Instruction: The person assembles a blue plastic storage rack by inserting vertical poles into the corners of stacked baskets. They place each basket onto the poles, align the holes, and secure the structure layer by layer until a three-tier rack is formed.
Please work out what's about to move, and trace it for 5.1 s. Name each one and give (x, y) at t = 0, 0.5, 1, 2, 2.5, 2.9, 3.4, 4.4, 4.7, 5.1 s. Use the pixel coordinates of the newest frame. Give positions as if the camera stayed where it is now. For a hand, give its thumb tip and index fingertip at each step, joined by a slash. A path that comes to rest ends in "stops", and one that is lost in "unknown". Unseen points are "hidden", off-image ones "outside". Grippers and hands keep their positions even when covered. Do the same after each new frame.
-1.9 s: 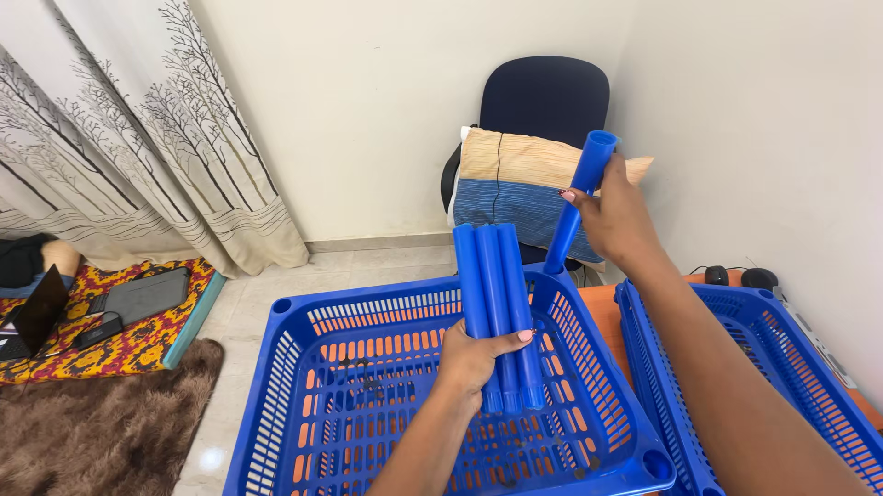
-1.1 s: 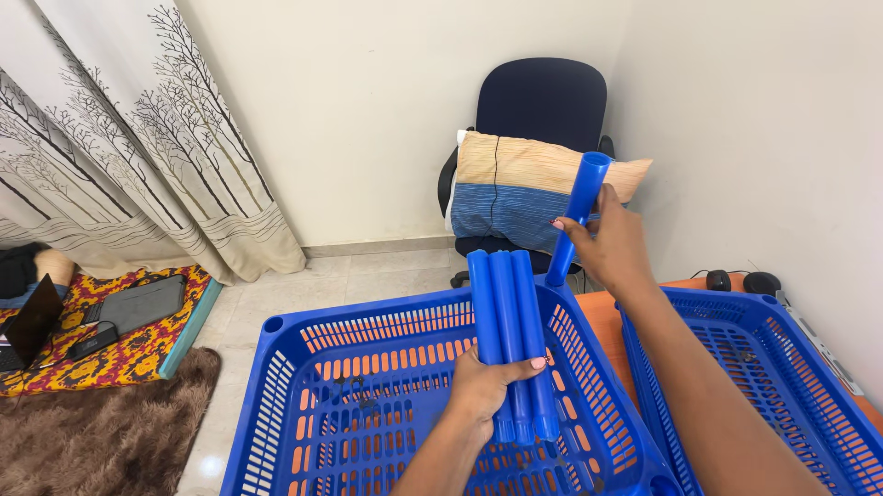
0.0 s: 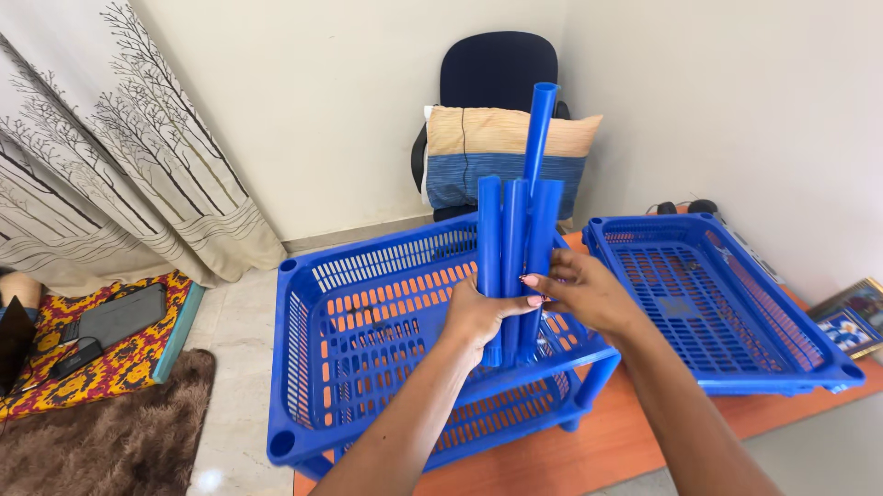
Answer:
blue plastic pole: (539, 258) (668, 274) (662, 283) (673, 276) (663, 301) stops
blue plastic pole: (512, 265) (524, 261) (532, 303) (548, 294) (467, 329) (338, 361) (292, 369) (288, 350) (280, 360) (268, 363)
blue plastic pole: (490, 265) (502, 270) (517, 314) (529, 306) (437, 344) (233, 368) (280, 353) (272, 336) (282, 339) (279, 333)
left hand: (536, 302)/(522, 278) (569, 299)/(549, 278) (576, 333)/(559, 316) (594, 327)/(577, 313) (491, 382)/(474, 344) (259, 374)/(297, 350) (291, 361)/(317, 362) (294, 333)/(306, 356) (296, 335)/(314, 354) (296, 333)/(316, 351)
right hand: (530, 275)/(528, 262) (627, 294)/(647, 263) (621, 322)/(637, 278) (625, 320)/(653, 292) (468, 362)/(475, 316) (300, 403)/(328, 337) (243, 432)/(265, 361) (233, 422)/(269, 364) (219, 419)/(268, 375) (195, 421)/(234, 367)

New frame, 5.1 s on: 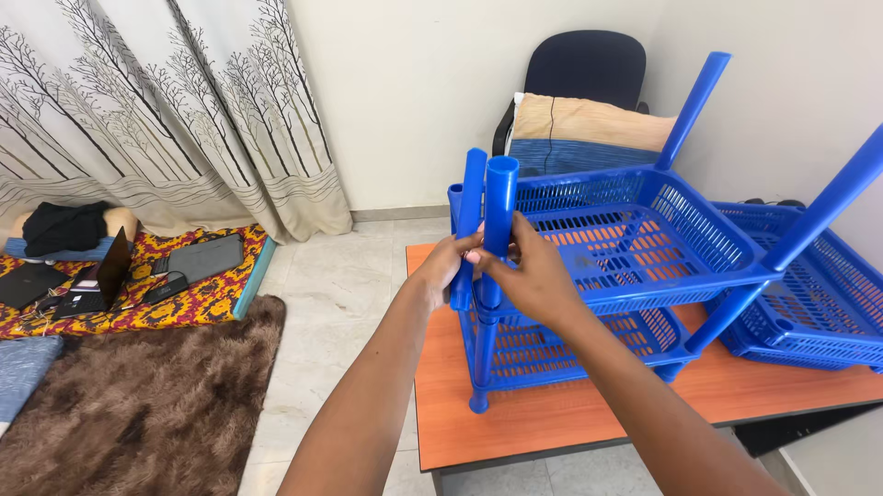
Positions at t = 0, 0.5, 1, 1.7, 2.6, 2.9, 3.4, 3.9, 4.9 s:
blue plastic pole: (497, 230) (503, 243) (500, 243) (533, 277) stops
blue plastic pole: (468, 227) (470, 229) (467, 229) (466, 158) (492, 125) (489, 126) (486, 131) (485, 127) (481, 138)
left hand: (484, 227)/(493, 246) (486, 239)/(494, 242) (488, 242)/(494, 245) (494, 196)/(491, 196) (492, 197)/(484, 192) (493, 196)/(485, 188) (490, 202)/(483, 195) (485, 199)/(478, 192) (484, 182)/(477, 174)
right hand: (469, 252)/(487, 223) (495, 155)/(501, 197) (517, 142)/(497, 200) (493, 185)/(500, 174) (473, 148)/(479, 136) (468, 153)/(477, 136) (467, 161)/(476, 135) (476, 81)/(463, 107) (465, 93)/(469, 129)

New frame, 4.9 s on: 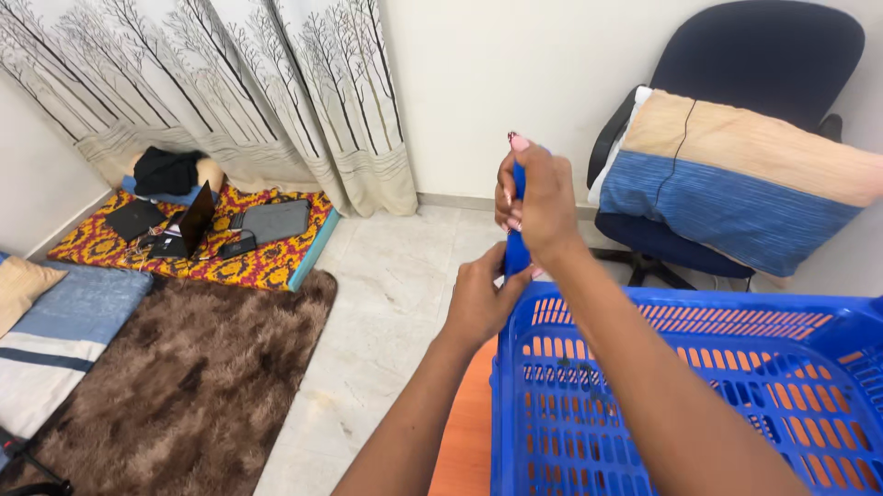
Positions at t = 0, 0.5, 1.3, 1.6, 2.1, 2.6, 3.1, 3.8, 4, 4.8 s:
left hand: (532, 259)/(527, 241) (528, 281)/(491, 247) (460, 225)/(461, 236) (686, 277)/(653, 187) unknown
right hand: (522, 127)/(518, 184) (554, 221)/(567, 187) outside outside unknown

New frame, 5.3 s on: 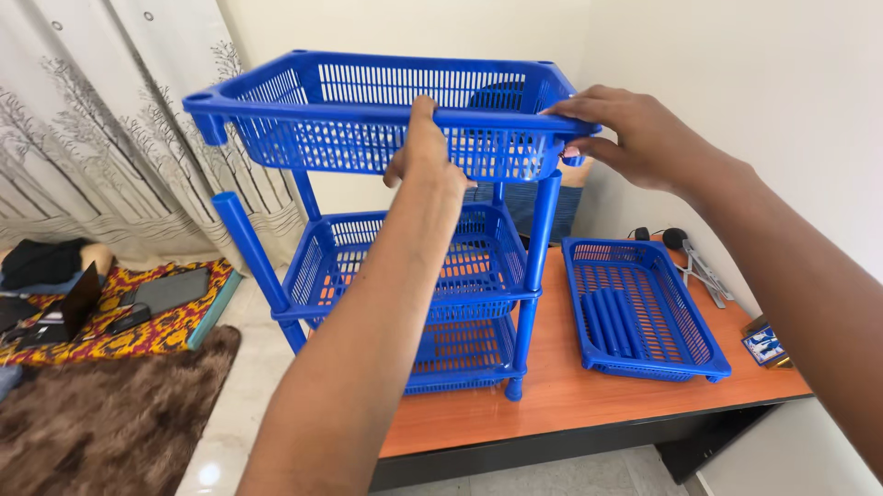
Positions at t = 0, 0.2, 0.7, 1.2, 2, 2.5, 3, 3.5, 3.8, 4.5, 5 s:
blue plastic basket: (393, 117) (387, 114) (394, 131) (392, 139) (401, 144) (399, 145) (389, 135) (397, 146) (394, 150) (393, 157) (392, 149)
left hand: (434, 102)/(405, 166) (432, 101)/(401, 160) (433, 123)/(402, 174) (433, 131)/(405, 185) (433, 135)/(404, 196) (431, 134)/(407, 192) (432, 134)/(400, 186) (430, 148)/(406, 196) (427, 151)/(406, 199) (570, 142)/(568, 132) (567, 150)/(566, 143)
right hand: (574, 151)/(550, 113) (565, 155)/(543, 113) (557, 170)/(536, 133) (559, 171)/(539, 131) (554, 168)/(542, 133) (554, 170)/(542, 131) (559, 169)/(540, 128) (554, 182)/(535, 145) (550, 212)/(533, 145) (547, 217)/(562, 146) (553, 204)/(561, 136)

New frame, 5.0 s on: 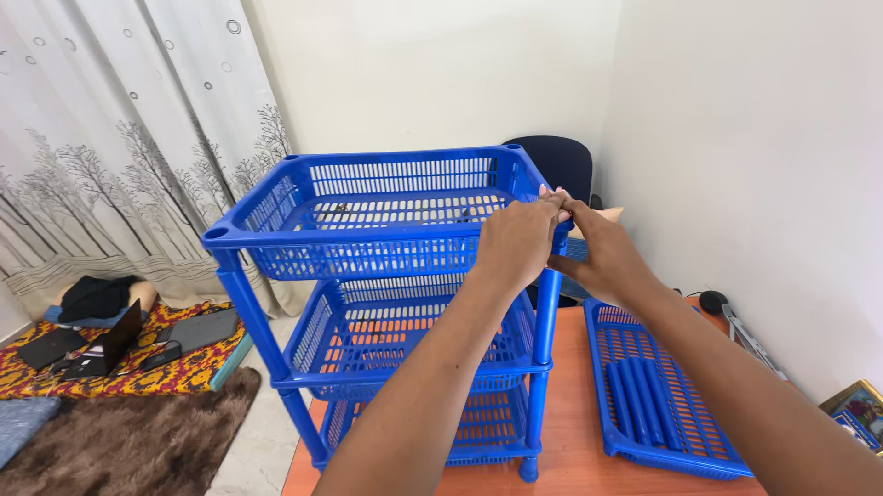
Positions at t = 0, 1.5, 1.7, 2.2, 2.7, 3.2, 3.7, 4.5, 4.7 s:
blue plastic basket: (389, 211) (398, 217) (397, 215) (393, 205) (385, 214) (415, 221) (442, 241) (441, 250) (452, 255)
left hand: (558, 213)/(559, 204) (304, 225)/(305, 253) (312, 225)/(312, 253) (303, 211)/(331, 233) (287, 201)/(314, 223) (308, 166)/(329, 185) (340, 165)/(371, 209) (356, 180)/(385, 221) (361, 183)/(385, 210)
right hand: (546, 263)/(552, 198) (280, 274)/(305, 246) (272, 301)/(305, 252) (276, 260)/(302, 237) (259, 253)/(309, 228) (304, 182)/(326, 168) (325, 231)/(356, 176) (316, 236)/(342, 180) (316, 225)/(355, 181)

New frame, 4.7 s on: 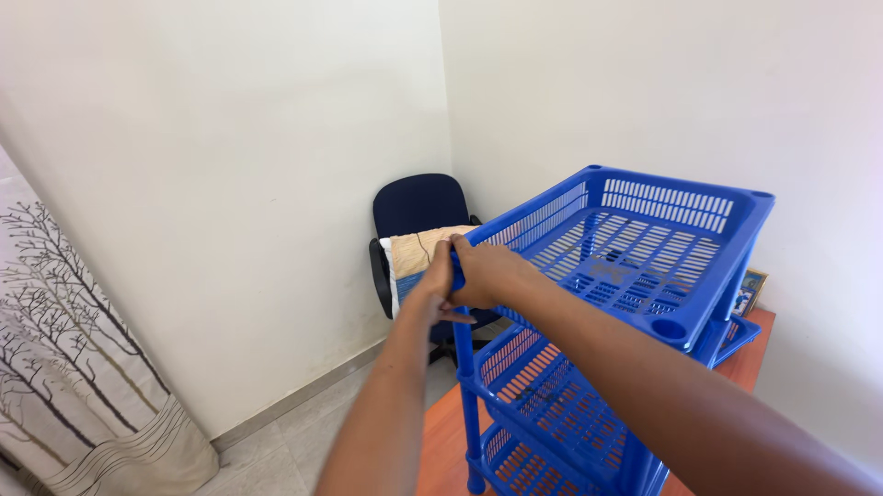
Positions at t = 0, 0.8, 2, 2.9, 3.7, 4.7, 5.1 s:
blue plastic basket: (628, 259) (577, 284) (501, 290) (511, 288) (573, 250) (639, 238) (639, 238)
left hand: (445, 239)/(465, 263) (591, 159)/(553, 177) (583, 169)/(555, 172) (559, 187)/(542, 193) (659, 187)/(635, 197) (683, 156)/(585, 157) (632, 205)/(534, 199)
right hand: (449, 310)/(459, 234) (618, 159)/(620, 157) (560, 205)/(544, 206) (561, 210)/(551, 208) (626, 189)/(597, 174) (663, 163)/(631, 135) (659, 192)/(629, 160)

